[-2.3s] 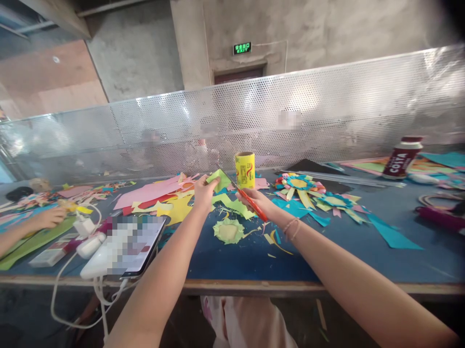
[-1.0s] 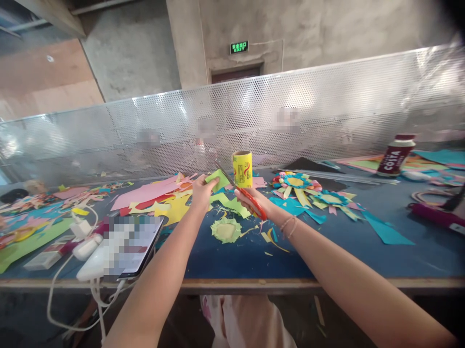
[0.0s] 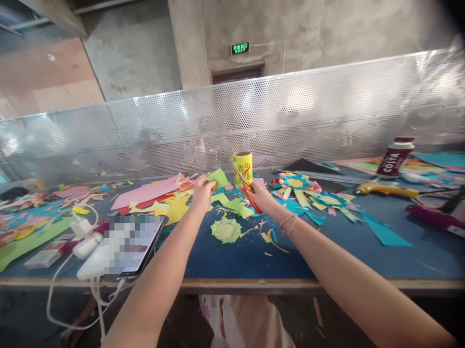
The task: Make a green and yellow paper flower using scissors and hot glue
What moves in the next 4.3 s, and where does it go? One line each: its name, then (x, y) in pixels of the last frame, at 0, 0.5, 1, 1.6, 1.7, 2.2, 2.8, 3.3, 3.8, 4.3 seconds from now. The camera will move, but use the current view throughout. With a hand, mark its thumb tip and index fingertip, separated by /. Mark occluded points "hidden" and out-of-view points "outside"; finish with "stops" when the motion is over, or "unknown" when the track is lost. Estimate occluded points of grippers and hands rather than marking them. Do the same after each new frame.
small light green paper piece: (218, 180) (221, 182) (231, 190) (236, 192) (237, 192) (235, 192) (235, 190) (232, 191) (234, 195) (225, 188)
red-handled scissors: (246, 189) (249, 203) (254, 211) stops
left hand: (217, 181)/(215, 177) (216, 183)/(218, 179) (232, 192)/(231, 186) (235, 190)/(235, 190) (237, 192)/(234, 189) (235, 190)/(232, 187) (236, 191)/(231, 188) (237, 192)/(233, 188) (237, 190)/(234, 190) (226, 185)/(222, 186)
right hand: (238, 188)/(246, 193) (247, 196)/(251, 195) (238, 193)/(238, 190) (242, 188)/(238, 188) (238, 189)/(237, 188) (236, 190)/(238, 187) (236, 191)/(237, 187) (236, 191)/(237, 189) (237, 191)/(237, 193) (252, 181)/(252, 181)

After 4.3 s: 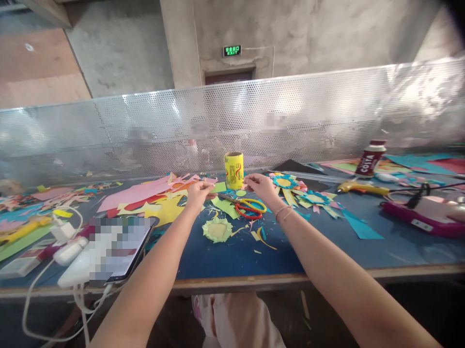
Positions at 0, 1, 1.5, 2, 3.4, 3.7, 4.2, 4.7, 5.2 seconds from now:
small light green paper piece: (217, 188) (225, 188) (227, 190) (229, 192) (209, 182) (208, 182) (208, 182) (208, 182) (213, 185)
red-handled scissors: (244, 206) (244, 206) (244, 206) (244, 206) (234, 197) (233, 197) (231, 197) (239, 202) (244, 206)
left hand: (218, 185)/(214, 186) (223, 186)/(219, 188) (224, 191)/(223, 190) (227, 193)/(225, 192) (211, 178)/(210, 181) (213, 178)/(211, 183) (213, 181)/(212, 185) (212, 183)/(212, 186) (212, 185)/(214, 185)
right hand: (243, 180)/(243, 181) (229, 189)/(230, 191) (231, 190)/(231, 185) (231, 191)/(231, 186) (225, 199)/(228, 201) stops

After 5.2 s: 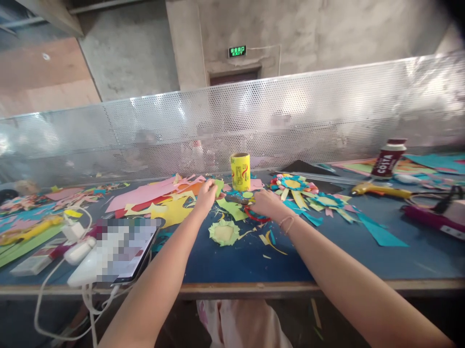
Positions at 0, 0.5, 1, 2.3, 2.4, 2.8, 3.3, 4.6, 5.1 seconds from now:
small light green paper piece: (219, 187) (230, 192) (234, 193) (231, 193) (231, 193) (232, 195) (231, 192) stops
left hand: (218, 186)/(220, 186) (230, 190)/(229, 190) (231, 195)/(231, 192) (231, 195)/(232, 190) (230, 195)/(231, 190) (224, 195)/(225, 192) (234, 194)/(224, 187) (236, 195)/(230, 194) (233, 192)/(228, 188)
right hand: (249, 203)/(252, 201) (234, 195)/(236, 200) (237, 195)/(239, 199) (235, 193)/(237, 188) (235, 193)/(237, 188) (238, 193)/(236, 191) (233, 194)/(234, 190) (233, 194)/(231, 196) (234, 191)/(233, 191)

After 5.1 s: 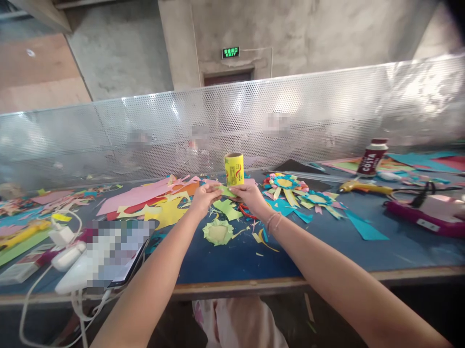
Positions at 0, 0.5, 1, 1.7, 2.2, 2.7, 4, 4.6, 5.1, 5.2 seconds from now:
small light green paper piece: (227, 191) (221, 191) (211, 188) (211, 185) (211, 186) (212, 186) (219, 189) (228, 193) stops
red-handled scissors: (244, 212) (244, 212) (246, 206) (240, 200) (239, 202) (238, 201) (250, 210) (250, 216) stops
left hand: (226, 192)/(222, 189) (223, 189)/(221, 190) (216, 183)/(213, 185) (214, 185)/(213, 190) (216, 185)/(215, 193) (216, 185)/(216, 188) (219, 188)/(222, 189) (231, 201)/(232, 193) stops
right hand: (227, 191)/(227, 191) (223, 198)/(223, 202) (249, 210)/(250, 209) (226, 200)/(233, 204) (224, 201)/(234, 207) (223, 199)/(236, 206) (235, 195)/(241, 199) (229, 193)/(233, 199) stops

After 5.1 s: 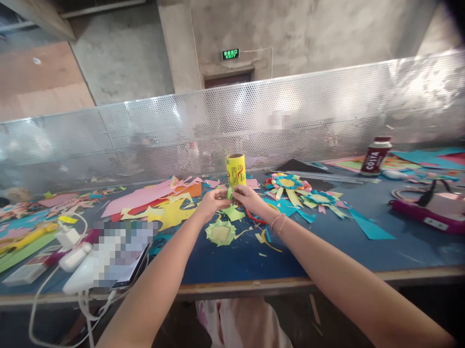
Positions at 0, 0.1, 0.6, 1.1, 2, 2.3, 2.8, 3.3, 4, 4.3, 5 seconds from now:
left hand: (234, 203)/(232, 193) (234, 202)/(231, 193) (227, 194)/(230, 191) (222, 197)/(227, 190) (223, 197)/(226, 191) (223, 192)/(225, 192) (230, 194)/(228, 196) (225, 191)/(223, 194) (229, 189)/(228, 194) (227, 188)/(227, 195) (229, 192)/(225, 195)
right hand: (230, 193)/(234, 196) (230, 193)/(235, 196) (233, 193)/(236, 194) (235, 195)/(236, 192) (234, 194)/(233, 192) (232, 191)/(231, 193) (230, 194)/(232, 196) (228, 202)/(223, 195) (233, 193)/(232, 193) (232, 195)/(235, 195) (230, 192)/(232, 189)

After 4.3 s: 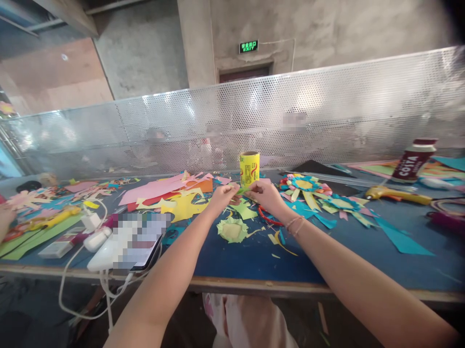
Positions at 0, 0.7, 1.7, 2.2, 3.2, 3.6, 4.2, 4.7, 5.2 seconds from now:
left hand: (241, 185)/(240, 193) (243, 190)/(238, 192) (235, 192)/(239, 190) (239, 188)/(239, 191) (240, 188)/(236, 193) (240, 186)/(239, 192) (243, 189)/(242, 196) stops
right hand: (246, 193)/(249, 193) (243, 190)/(245, 187) (249, 193)/(238, 192) (249, 196)/(236, 196) (248, 198)/(236, 198) (244, 194)/(239, 191) (242, 193)/(245, 197) stops

